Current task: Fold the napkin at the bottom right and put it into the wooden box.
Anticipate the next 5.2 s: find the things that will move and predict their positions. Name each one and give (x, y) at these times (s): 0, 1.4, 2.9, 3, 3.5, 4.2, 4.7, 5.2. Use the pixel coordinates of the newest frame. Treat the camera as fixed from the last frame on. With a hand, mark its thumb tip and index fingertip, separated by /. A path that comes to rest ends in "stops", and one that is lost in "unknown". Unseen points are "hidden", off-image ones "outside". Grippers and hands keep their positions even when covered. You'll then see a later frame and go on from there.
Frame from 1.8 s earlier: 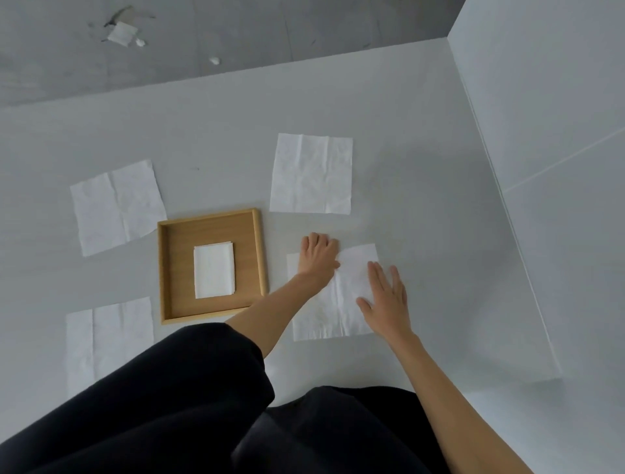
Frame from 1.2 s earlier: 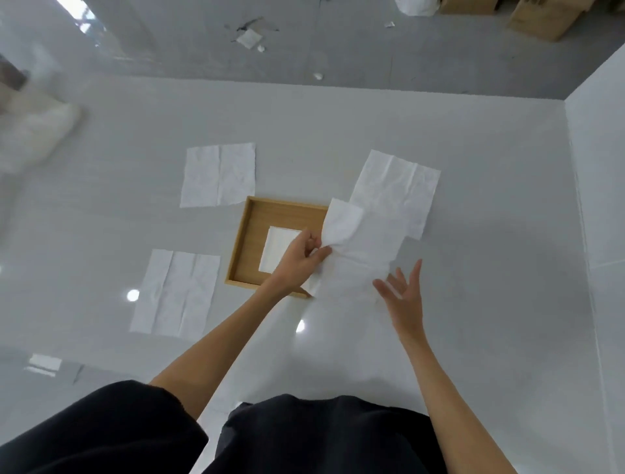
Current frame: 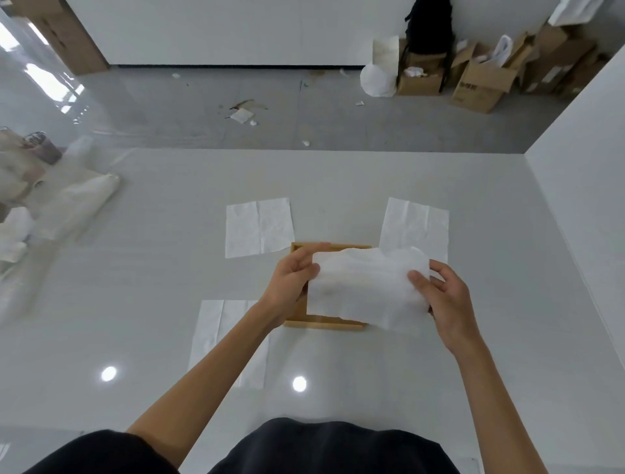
white paper napkin: (369, 287) (378, 259) (371, 263) (370, 259) (374, 260) (380, 268) (371, 261) (375, 262)
left hand: (317, 268)/(332, 248) (319, 238)/(332, 232) (352, 254)/(361, 261) (350, 252)/(358, 259) (348, 251)/(358, 251) (351, 248)/(352, 231) (352, 251)/(341, 228) (345, 255)/(354, 247)
right hand: (412, 272)/(417, 263) (432, 245)/(427, 241) (398, 250)/(395, 247) (396, 251)/(394, 248) (398, 254)/(397, 242) (412, 246)/(399, 242) (389, 248)/(387, 237) (398, 254)/(392, 245)

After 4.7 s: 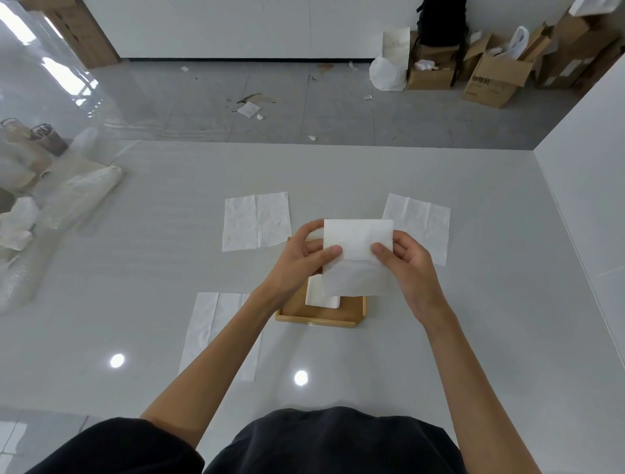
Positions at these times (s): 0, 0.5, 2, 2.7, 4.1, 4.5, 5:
white paper napkin: (357, 257) (362, 259) (331, 288) (330, 293) (326, 287) stops
left hand: (337, 247)/(329, 223) (332, 250)/(341, 242) (329, 289)/(344, 275) (312, 296)/(317, 302) (310, 298)/(316, 267) (311, 299)/(317, 268) (317, 291)/(311, 268)
right hand: (376, 244)/(375, 234) (385, 251)/(379, 242) (338, 270)/(321, 241) (335, 267)/(331, 276) (333, 296)/(333, 276) (333, 296)/(333, 275) (330, 287)/(341, 269)

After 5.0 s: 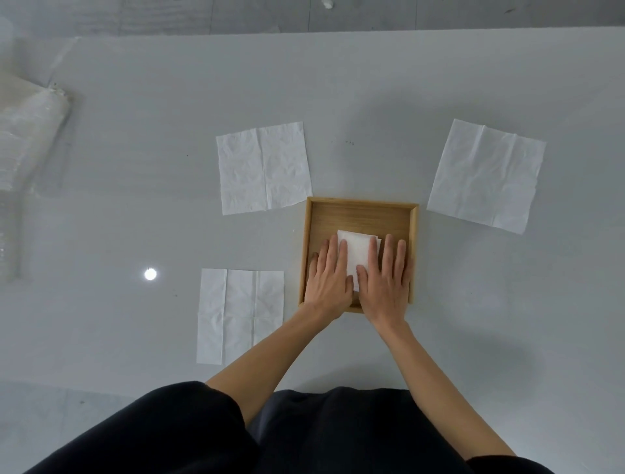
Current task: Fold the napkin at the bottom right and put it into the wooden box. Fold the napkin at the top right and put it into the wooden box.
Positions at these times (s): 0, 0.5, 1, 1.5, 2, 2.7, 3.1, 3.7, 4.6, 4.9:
white paper napkin: (486, 176) (486, 176) (486, 176) (486, 176) (481, 175) (533, 249) (406, 325) (344, 367) (447, 321) (441, 310)
left hand: (349, 273)/(339, 240) (344, 261)/(337, 232) (346, 254)/(332, 231) (440, 164)/(438, 159) (444, 156)/(434, 150) (468, 224)/(486, 199) (370, 268)/(393, 257) (366, 309)/(379, 287) (380, 284)/(391, 278) (374, 285)/(383, 271)
right hand: (365, 266)/(380, 241) (375, 259)/(386, 237) (392, 243)/(408, 230) (545, 196)/(542, 197) (527, 171)/(531, 169) outside/(577, 191) (566, 265)/(469, 244) (414, 367)/(366, 293) (527, 293)/(508, 280) (524, 290)/(509, 272)

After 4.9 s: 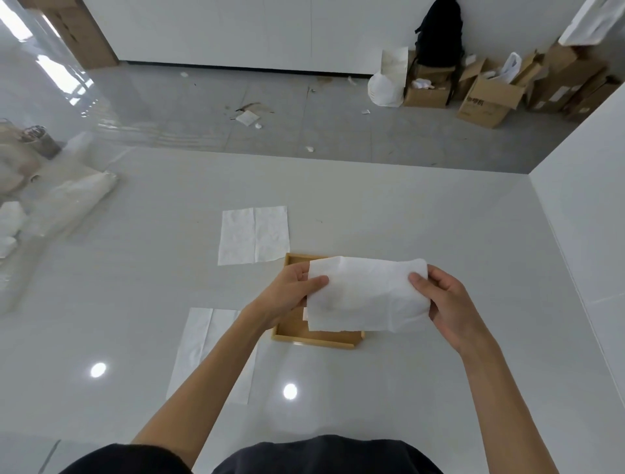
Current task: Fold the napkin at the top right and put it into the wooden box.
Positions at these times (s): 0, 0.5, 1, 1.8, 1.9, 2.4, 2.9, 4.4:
white paper napkin: (368, 294) (363, 273) (369, 287) (345, 280) (348, 282) (366, 299) (343, 287) (350, 283)
left hand: (326, 277)/(333, 274) (312, 268)/(325, 265) (300, 269)/(321, 272) (295, 255)/(306, 249) (293, 257)/(304, 252) (356, 291)/(365, 286) (330, 267)/(338, 266) (315, 262)/(323, 239)
right hand: (411, 275)/(404, 268) (409, 273)/(402, 262) (418, 283)/(413, 285) (404, 268)/(399, 260) (403, 262)/(399, 255) (358, 258)/(336, 256) (369, 273)/(355, 275) (365, 271)/(373, 239)

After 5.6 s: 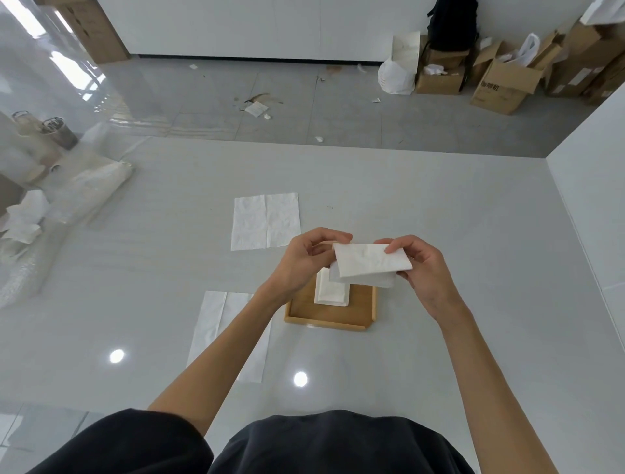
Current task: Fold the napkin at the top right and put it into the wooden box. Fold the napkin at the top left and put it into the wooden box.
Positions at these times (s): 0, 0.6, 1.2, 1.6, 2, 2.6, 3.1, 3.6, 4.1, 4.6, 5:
white paper napkin: (367, 264) (363, 266) (361, 277) (340, 274) (325, 277) (329, 288) stops
left hand: (335, 250)/(346, 243) (343, 252)/(347, 245) (348, 263)/(355, 267) (328, 261)/(335, 271) (309, 262)/(314, 268) (311, 297)/(316, 280) (318, 295)/(323, 274) (320, 292)/(326, 271) (322, 285)/(315, 263) (257, 230)/(257, 227) (245, 224)/(227, 228)
right hand: (393, 260)/(385, 255) (396, 257)/(380, 255) (374, 257)/(375, 243) (360, 260)/(359, 257) (335, 276)/(347, 248) (337, 301)/(333, 282) (341, 295)/(337, 278) (345, 293)/(341, 276) (348, 289)/(353, 275) (358, 283)/(356, 272) (299, 228)/(297, 226)

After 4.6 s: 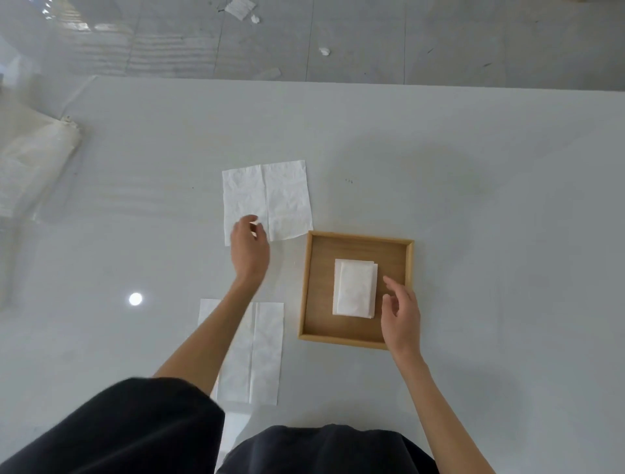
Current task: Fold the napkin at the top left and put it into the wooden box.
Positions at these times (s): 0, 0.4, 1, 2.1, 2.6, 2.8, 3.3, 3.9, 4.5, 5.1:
white paper napkin: (267, 201) (267, 203) (271, 207) (457, 277) (493, 326) (472, 307) (454, 321) (446, 310) (455, 323) (453, 308)
left hand: (255, 227)/(255, 220) (239, 209)/(216, 215) (233, 213)/(229, 208) (329, 260)/(442, 303) (455, 412)/(459, 334) (417, 298)/(464, 289) (402, 316)/(419, 320) (347, 334)/(385, 328) (328, 323)/(369, 385) (322, 288)/(358, 272)
right hand: (389, 296)/(386, 279) (311, 226)/(307, 221) (298, 192)/(301, 190) (609, 359)/outside (588, 349)/(586, 323) (608, 343)/(589, 309) (610, 336)/(582, 319) (612, 350)/(596, 331) (617, 356)/outside outside

